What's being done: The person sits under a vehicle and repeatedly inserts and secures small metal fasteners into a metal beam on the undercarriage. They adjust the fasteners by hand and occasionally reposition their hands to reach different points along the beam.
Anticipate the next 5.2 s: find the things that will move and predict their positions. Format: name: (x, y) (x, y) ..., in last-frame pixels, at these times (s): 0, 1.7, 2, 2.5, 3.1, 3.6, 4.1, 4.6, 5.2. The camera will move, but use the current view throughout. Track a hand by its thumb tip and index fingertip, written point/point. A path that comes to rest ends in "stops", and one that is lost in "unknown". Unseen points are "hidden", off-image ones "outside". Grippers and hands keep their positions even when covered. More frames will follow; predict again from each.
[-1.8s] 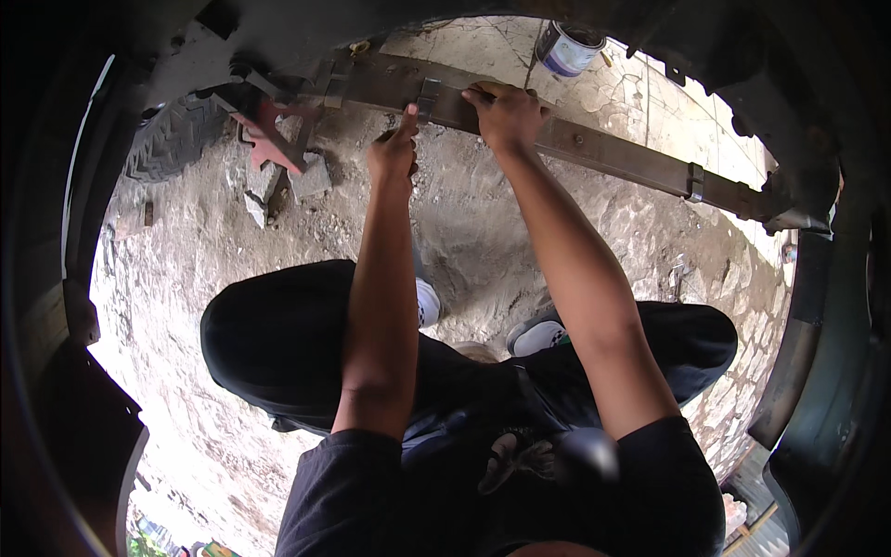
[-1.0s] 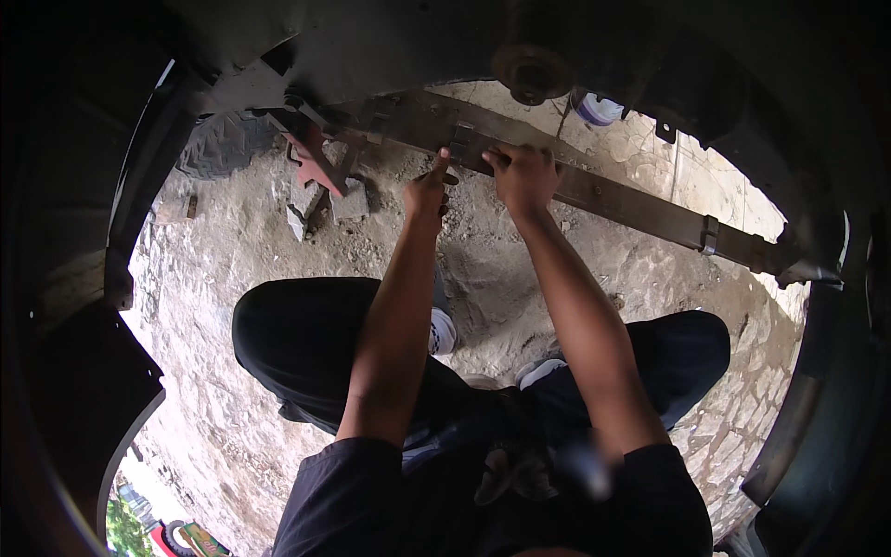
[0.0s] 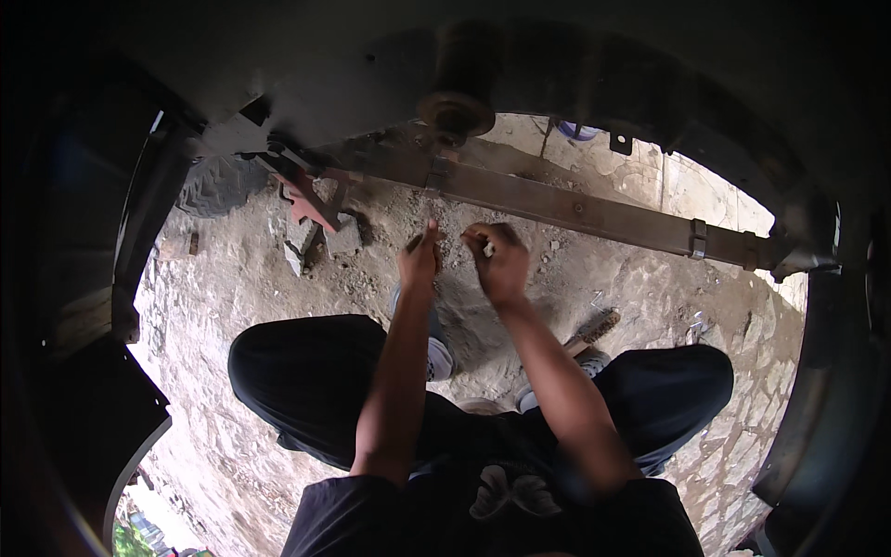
small folded piece of sandpaper: (486, 246) (569, 213) (561, 208) (562, 204) (545, 185) (534, 197) (481, 177) (478, 190) (471, 194)
left hand: (433, 222)/(443, 237) (472, 223)/(481, 225) (458, 222)/(464, 222) (459, 230)/(469, 230) (465, 239)/(475, 233) (458, 232)/(449, 236) (405, 204)/(419, 179) (423, 259)/(431, 211) (454, 255)/(456, 241)
right hand: (465, 238)/(473, 231) (559, 218)/(562, 210) (552, 214)/(553, 212) (557, 213)/(553, 210) (546, 194)/(545, 193) (538, 204)/(529, 199) (481, 181)/(477, 176) (478, 195)/(474, 189) (471, 194)/(471, 194)

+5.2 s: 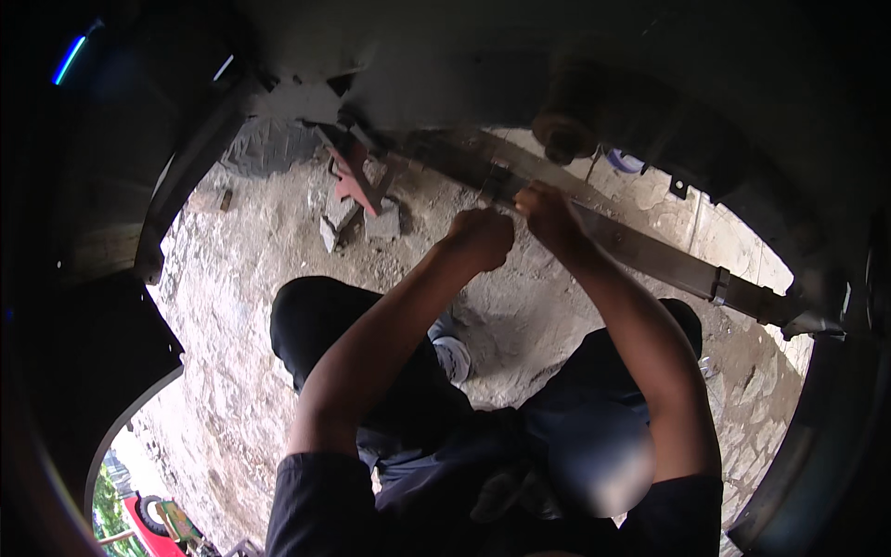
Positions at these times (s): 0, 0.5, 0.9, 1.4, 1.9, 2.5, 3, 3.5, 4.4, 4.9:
small folded piece of sandpaper: (521, 203) (515, 198) (516, 191) (511, 193) (518, 195) (520, 185) (526, 180) (521, 186) (520, 198) (519, 197)
left hand: (494, 258)/(498, 245) (483, 252)/(477, 245) (496, 233)/(496, 224) (509, 268)/(515, 254) (473, 217)/(484, 170) (481, 232)/(480, 175) (508, 236)/(488, 185) (501, 227)/(485, 184) (491, 214)/(483, 183) (488, 215)/(486, 187)
right hand: (521, 204)/(521, 203) (515, 193)/(517, 193) (519, 192)/(517, 191) (515, 195)/(513, 192) (521, 194)/(522, 192) (523, 187)/(518, 186) (526, 177)/(525, 175) (522, 183)/(519, 183) (520, 203)/(516, 201) (521, 194)/(522, 194)

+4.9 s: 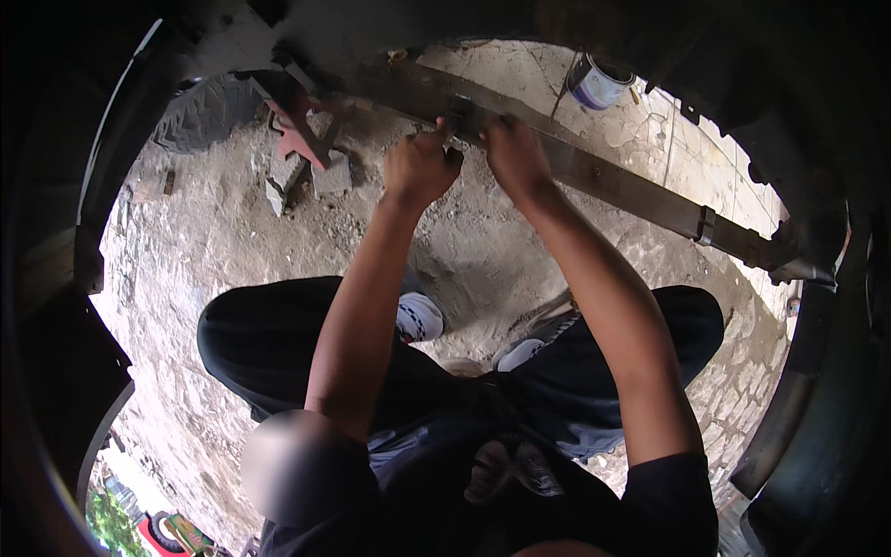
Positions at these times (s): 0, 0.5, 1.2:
small folded piece of sandpaper: (486, 132) (489, 126) (491, 112)

